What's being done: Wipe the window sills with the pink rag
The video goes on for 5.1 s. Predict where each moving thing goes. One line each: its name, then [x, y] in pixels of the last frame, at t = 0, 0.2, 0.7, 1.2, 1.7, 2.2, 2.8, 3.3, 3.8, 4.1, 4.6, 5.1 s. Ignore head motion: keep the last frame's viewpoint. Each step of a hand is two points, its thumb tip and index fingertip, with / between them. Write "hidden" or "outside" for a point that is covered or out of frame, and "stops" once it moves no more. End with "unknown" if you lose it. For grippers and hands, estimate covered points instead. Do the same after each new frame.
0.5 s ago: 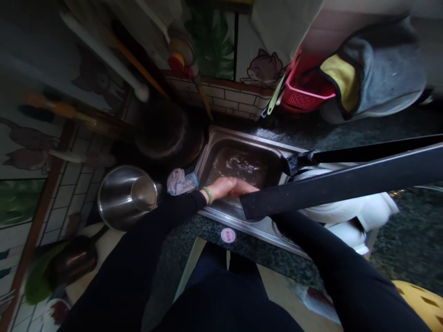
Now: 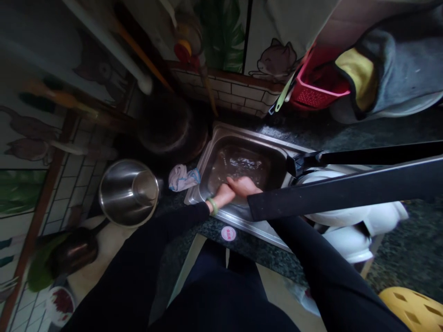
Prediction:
pink rag: hidden hidden [228, 186] [214, 190] [198, 194] [198, 186] stops
round metal sink stopper: hidden hidden hidden [237, 174] [222, 168] [235, 164] [239, 170] [249, 171] [247, 165] [246, 161] [236, 195] [241, 198]
right hand: [230, 185]/[228, 183] [231, 189]/[228, 187] [236, 182]/[234, 176] [238, 176]/[239, 173] [225, 170]/[225, 169] [238, 166]/[239, 165] [240, 168]/[241, 169] [244, 175]/[247, 178] unknown

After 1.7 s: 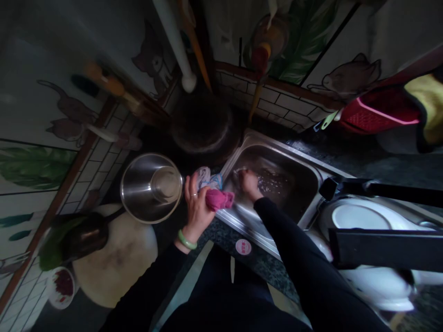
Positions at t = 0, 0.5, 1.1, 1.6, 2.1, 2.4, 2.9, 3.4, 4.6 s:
pink rag: [219, 199] [217, 190] [218, 188] [219, 188] [219, 188] [219, 188] [219, 189] [218, 187] [238, 202]
white and pale blue cloth: [206, 179] [206, 179] [206, 179] [206, 179] [206, 179] [206, 179] [206, 179] [206, 179] [270, 222]
round metal sink stopper: [239, 175] [253, 173] [258, 180] [270, 183] [267, 176] [266, 172] [251, 205] [257, 210] hidden
left hand: [215, 201]/[211, 190] [214, 192]/[210, 177] [214, 189]/[211, 176] [214, 189]/[210, 176] [214, 189]/[210, 176] [213, 190]/[210, 176] [214, 189]/[211, 176] [213, 189]/[210, 177] [250, 223]/[243, 200]
right hand: [243, 178]/[242, 176] [257, 175]/[257, 174] [260, 179]/[261, 179] [264, 186]/[267, 190] unknown

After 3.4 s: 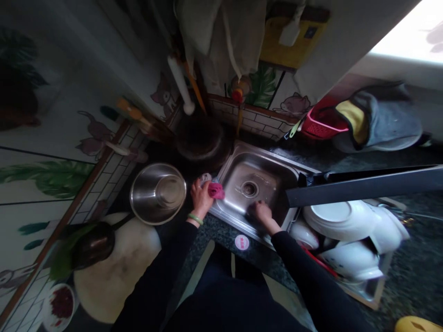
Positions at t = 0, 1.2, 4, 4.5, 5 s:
pink rag: [216, 191] [233, 197] [239, 180] [250, 182] [247, 170]
white and pale blue cloth: [207, 179] [258, 206] hidden hidden hidden
left hand: [212, 193]/[209, 182] [244, 212]/[238, 195] [240, 184]/[238, 178] [260, 182]/[255, 176] [252, 178]/[248, 173]
right hand: [249, 208]/[251, 206] [260, 200]/[260, 198] [271, 183]/[269, 182] [277, 179]/[272, 183] [283, 179]/[278, 181]

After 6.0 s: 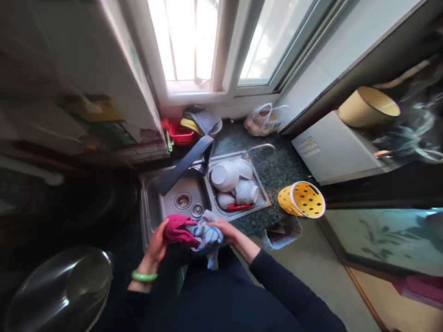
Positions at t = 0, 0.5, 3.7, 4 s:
pink rag: [180, 230] [208, 230] hidden outside
white and pale blue cloth: [242, 188] [284, 169] hidden hidden
yellow perforated basket with white rim: [302, 199] [302, 199] outside outside
left hand: [171, 221]/[176, 217] [210, 224]/[206, 224] outside outside

